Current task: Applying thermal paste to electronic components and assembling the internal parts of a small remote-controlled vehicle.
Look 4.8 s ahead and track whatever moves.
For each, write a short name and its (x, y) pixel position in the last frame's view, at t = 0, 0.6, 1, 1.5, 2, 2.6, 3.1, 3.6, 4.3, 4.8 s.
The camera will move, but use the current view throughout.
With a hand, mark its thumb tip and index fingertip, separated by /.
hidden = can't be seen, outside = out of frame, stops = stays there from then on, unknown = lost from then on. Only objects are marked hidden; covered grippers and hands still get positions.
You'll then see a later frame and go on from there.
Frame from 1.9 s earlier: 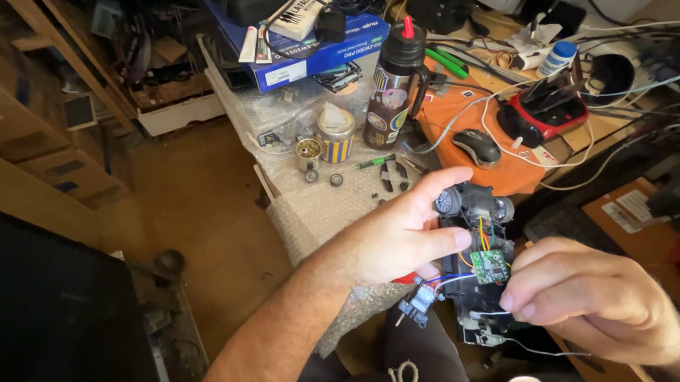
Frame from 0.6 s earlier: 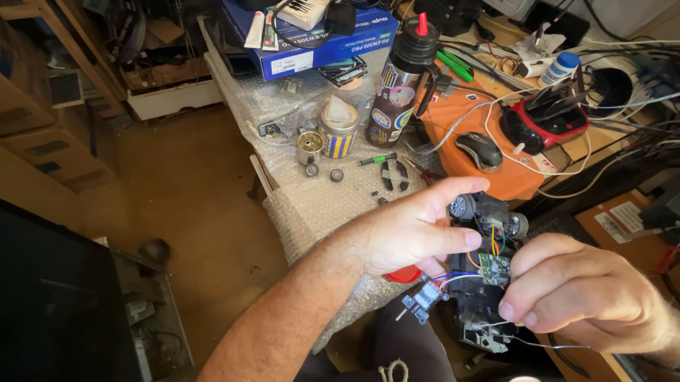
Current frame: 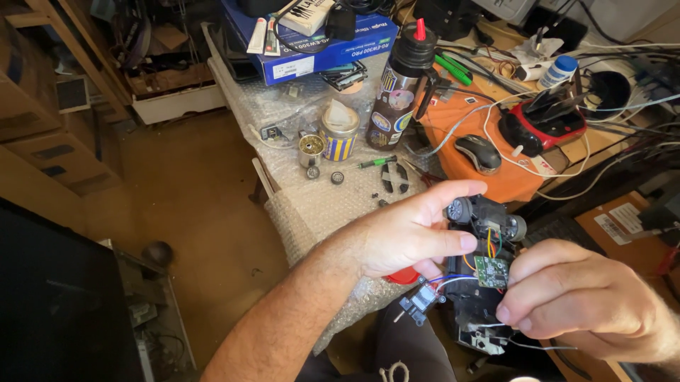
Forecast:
black RC car chassis with green circuit board: (482, 273) (452, 242) (431, 224) (427, 219) (424, 214) stops
thin metal wire applicator: (488, 326) (513, 292) (509, 299) (492, 286) (482, 277) stops
left hand: (470, 242)/(483, 188) (425, 225)/(418, 169) (406, 225)/(365, 167) (408, 230)/(358, 170) (405, 225)/(358, 169) stops
right hand: (535, 330)/(527, 333) (531, 307)/(546, 298) (524, 297)/(544, 289) (515, 280)/(520, 280) (499, 274)/(510, 279) (492, 273)/(507, 279) (501, 274)/(514, 280) stops

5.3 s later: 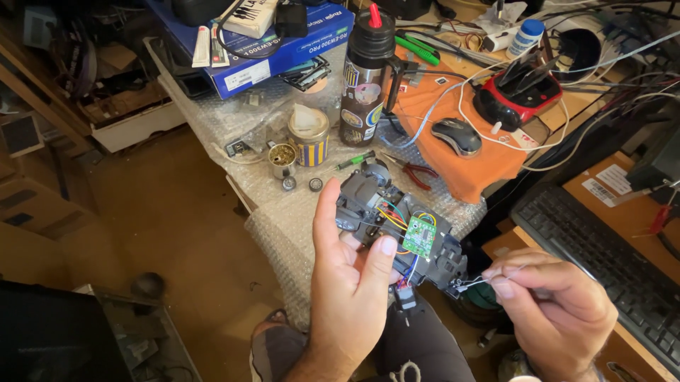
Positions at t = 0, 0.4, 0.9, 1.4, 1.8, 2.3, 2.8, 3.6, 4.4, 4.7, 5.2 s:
thin metal wire applicator: (474, 282) (474, 282) (472, 284) (469, 285) (469, 287) (461, 287) (461, 291) (463, 292) (467, 290) stops
right hand: (495, 280)/(512, 281) (493, 274)/(503, 272) (493, 276)/(502, 272) (488, 275)/(497, 273) (490, 277)/(498, 271) (482, 277)/(489, 273) (480, 281)/(488, 278) (485, 283)/(490, 278) (485, 285)/(494, 281) (493, 287)/(504, 282) (487, 288)/(499, 285)

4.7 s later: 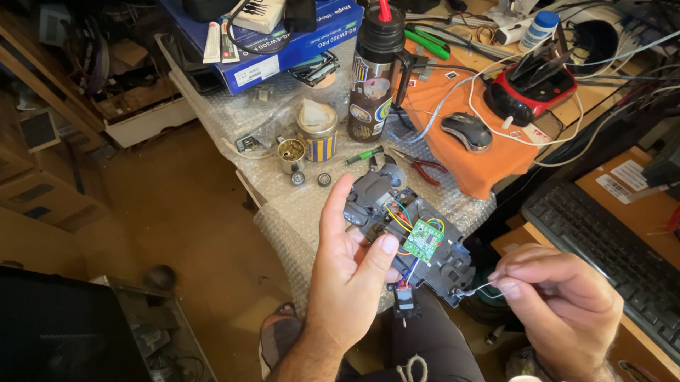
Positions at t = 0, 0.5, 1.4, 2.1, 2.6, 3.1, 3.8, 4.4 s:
black RC car chassis with green circuit board: (413, 237) (415, 236) (416, 236) (417, 236) (415, 234) (412, 232) (332, 264) (342, 255)
thin metal wire applicator: (479, 288) (480, 287) (484, 290) (484, 289) (481, 288) (492, 299) (416, 254) (429, 257)
left hand: (390, 239)/(348, 177) (390, 238)/(349, 176) (393, 240)/(351, 177) (393, 238)/(352, 176) (393, 237)/(353, 175) (390, 235)/(349, 172) (313, 266)/(284, 232) (326, 255)/(300, 224)
right hand: (502, 282)/(513, 277) (496, 283)/(508, 281) (510, 282)/(521, 280) (509, 281)/(519, 280) (499, 283)/(512, 281) (514, 293)/(526, 291) (426, 256)/(425, 250) (442, 264)/(445, 258)

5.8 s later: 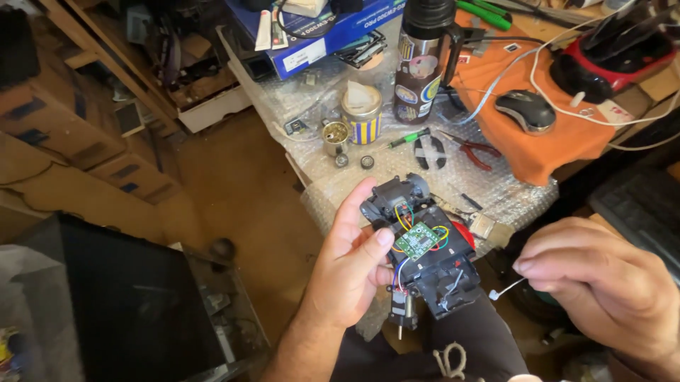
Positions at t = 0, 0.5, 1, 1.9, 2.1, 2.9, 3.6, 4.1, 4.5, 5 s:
black RC car chassis with green circuit board: (422, 245) (405, 246) (397, 269) (367, 285) (369, 282) (413, 254) (428, 263) (434, 264) stops
thin metal wire applicator: (509, 288) hidden hidden (464, 244) (465, 244) (458, 247) hidden hidden hidden hidden
left hand: (389, 234)/(372, 184) (377, 235)/(361, 183) (365, 247)/(374, 205) (343, 266)/(338, 230) (347, 262)/(340, 229) (383, 236)/(383, 198) (402, 238)/(408, 199) (408, 239)/(413, 201) (409, 238)/(412, 200) (412, 239)/(416, 205)
right hand: (534, 279)/(527, 268) (494, 253)/(498, 245) (480, 261)/(470, 252) (474, 255)/(485, 250) (473, 252)/(476, 244) (503, 256)/(498, 245) (451, 335)/(447, 305) (460, 339)/(452, 316) stops

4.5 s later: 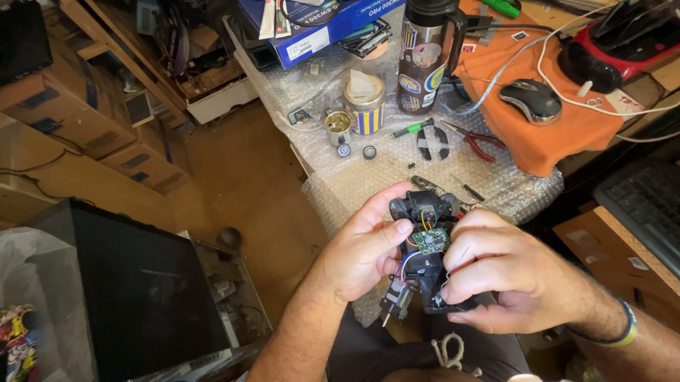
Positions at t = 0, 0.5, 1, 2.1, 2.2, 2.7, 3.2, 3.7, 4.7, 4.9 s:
right hand: (452, 320)/(445, 299) (453, 321)/(446, 300) (458, 319)/(450, 294) (450, 291)/(446, 291) (449, 291)/(444, 292) (452, 292)/(448, 294) (461, 289)/(439, 287) (468, 327)/(456, 293) (462, 310)/(456, 296) (465, 312)/(458, 295)

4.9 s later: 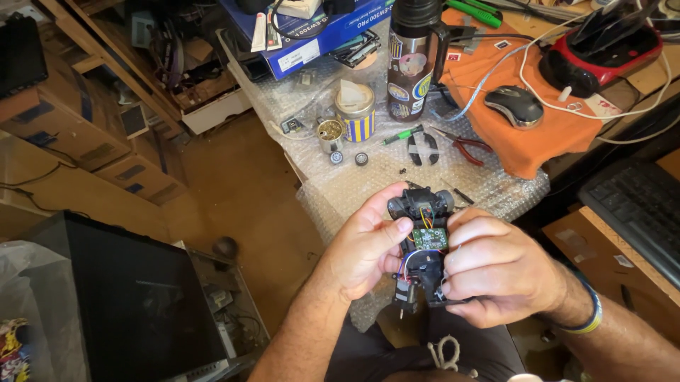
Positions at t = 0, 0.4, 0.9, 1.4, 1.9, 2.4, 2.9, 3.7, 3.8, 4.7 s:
black RC car chassis with green circuit board: (428, 245) (429, 246) (429, 246) (427, 245) (427, 246) (403, 242) (368, 260) (420, 273) (413, 271) (424, 263)
thin metal wire applicator: hidden hidden hidden hidden hidden hidden (453, 246) (450, 238) (457, 236) (453, 220)
left hand: (409, 223)/(407, 188) (411, 223)/(408, 189) (409, 222)/(407, 187) (407, 221)/(405, 183) (406, 221)/(402, 181) (377, 223)/(367, 181) (349, 249)/(335, 213) (406, 261)/(403, 237) (399, 258)/(395, 235) (408, 251)/(403, 228)
right hand: (453, 310)/(446, 294) (454, 311)/(447, 297) (452, 311)/(448, 296) (453, 312)/(448, 294) (450, 312)/(447, 296) (505, 312)/(496, 260) (464, 267)/(471, 243) (467, 244)/(469, 244) (471, 245)/(477, 243) (469, 228)/(465, 226)

